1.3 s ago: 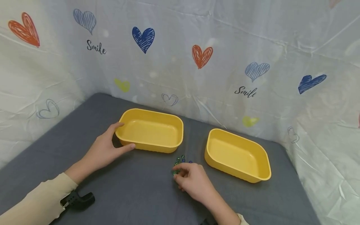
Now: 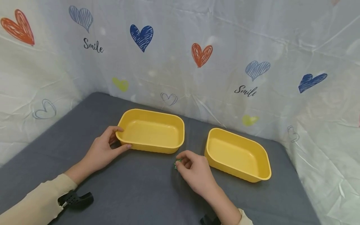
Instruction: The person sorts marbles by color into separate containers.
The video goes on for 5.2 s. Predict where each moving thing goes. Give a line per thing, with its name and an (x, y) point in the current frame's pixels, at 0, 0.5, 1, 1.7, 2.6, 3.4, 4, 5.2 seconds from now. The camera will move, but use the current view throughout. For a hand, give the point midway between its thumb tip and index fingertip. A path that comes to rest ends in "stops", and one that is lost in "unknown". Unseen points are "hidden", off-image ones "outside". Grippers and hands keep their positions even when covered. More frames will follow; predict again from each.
green glass marble: (177, 162) (175, 139) (174, 132) (172, 132) (148, 143) stops
right hand: (174, 162) (171, 140) (170, 133) (170, 133) (169, 135) (176, 138) (180, 152) (180, 159)

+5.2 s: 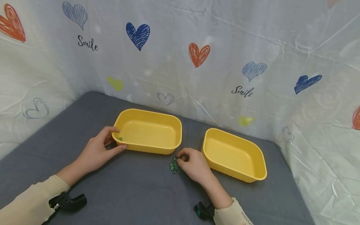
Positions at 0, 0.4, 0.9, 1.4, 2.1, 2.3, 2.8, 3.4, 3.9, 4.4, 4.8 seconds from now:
green glass marble: (178, 158) (178, 159) (179, 158) (178, 156) (179, 148) (177, 144) (171, 133) (171, 133) (163, 145) hidden hidden
right hand: (177, 160) (177, 160) (177, 159) (177, 157) (177, 150) (175, 145) (169, 134) (169, 133) (169, 134) stops

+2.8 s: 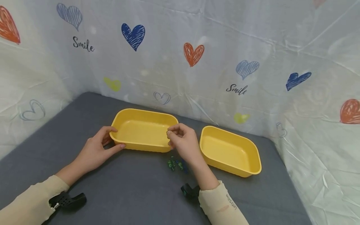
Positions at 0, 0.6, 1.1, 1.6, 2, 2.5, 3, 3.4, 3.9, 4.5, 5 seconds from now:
green glass marble: (168, 131) (168, 131) (160, 144) hidden hidden hidden hidden hidden hidden hidden hidden
right hand: (166, 132) (166, 131) (166, 133) (166, 134) (166, 135) (167, 140) (175, 151) (176, 159) (177, 164) (174, 170) (174, 171)

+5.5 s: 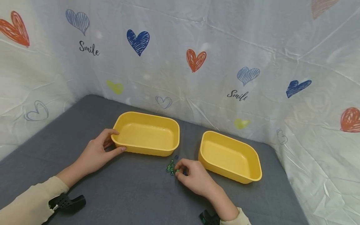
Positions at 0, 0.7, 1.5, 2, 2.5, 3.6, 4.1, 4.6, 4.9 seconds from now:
green glass marble: (177, 171) (179, 157) (173, 141) (171, 137) (160, 146) (160, 146) hidden hidden hidden
right hand: (174, 173) (176, 158) (170, 141) (169, 137) (169, 137) (167, 141) (166, 144) (172, 158) (176, 166)

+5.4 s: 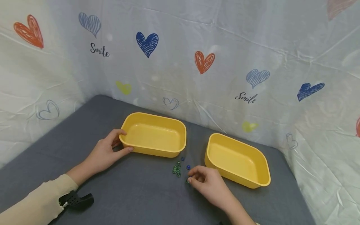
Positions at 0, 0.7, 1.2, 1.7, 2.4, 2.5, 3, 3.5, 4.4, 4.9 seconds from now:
green glass marble: (188, 182) (187, 182) (188, 182) (187, 182) (187, 168) (187, 165) (182, 147) (172, 137) (159, 146) hidden
right hand: (186, 179) (185, 183) (183, 185) (184, 184) (184, 171) (184, 167) (178, 148) (169, 138) stops

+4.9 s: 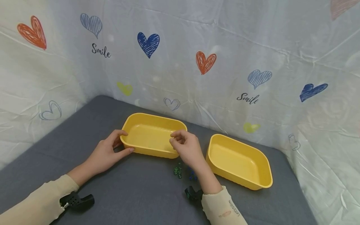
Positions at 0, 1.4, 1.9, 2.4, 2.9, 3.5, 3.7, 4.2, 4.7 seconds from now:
green glass marble: (180, 176) (180, 176) (180, 176) (180, 178) (180, 177) (181, 175) (181, 174) (184, 162) (178, 148)
right hand: (169, 139) (182, 167) (178, 178) (176, 180) (177, 179) (178, 177) (179, 175) (181, 164) (175, 150)

